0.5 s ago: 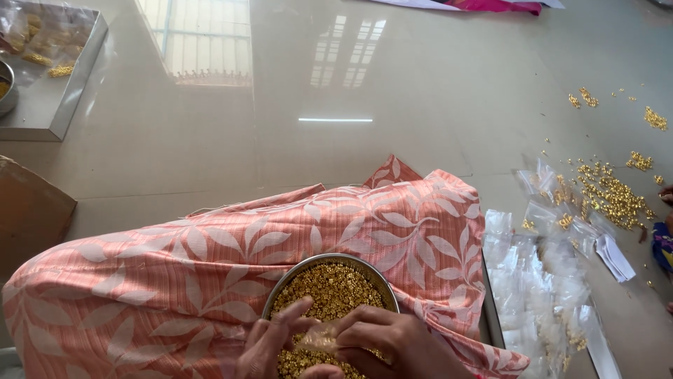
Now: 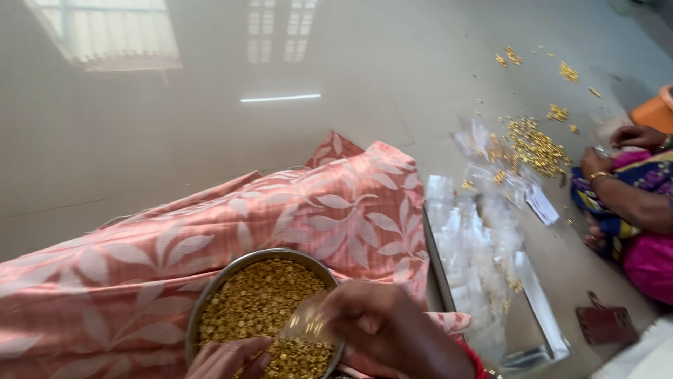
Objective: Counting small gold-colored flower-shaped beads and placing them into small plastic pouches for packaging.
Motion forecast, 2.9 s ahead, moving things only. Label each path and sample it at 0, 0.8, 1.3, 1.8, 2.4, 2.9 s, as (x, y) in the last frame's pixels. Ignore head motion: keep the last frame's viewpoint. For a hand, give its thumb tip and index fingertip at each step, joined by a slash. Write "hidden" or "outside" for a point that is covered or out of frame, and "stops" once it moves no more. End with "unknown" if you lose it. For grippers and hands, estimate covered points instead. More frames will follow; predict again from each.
small empty clear plastic pouch: hidden hidden hidden (143, 359) (192, 368) (219, 362)
left hand: (266, 351)/(263, 340) (178, 370)/(176, 355) outside/(101, 357) outside/(88, 354) outside/(153, 352) outside/(204, 367)
right hand: (339, 326)/(335, 314) (547, 288)/(551, 289) unknown

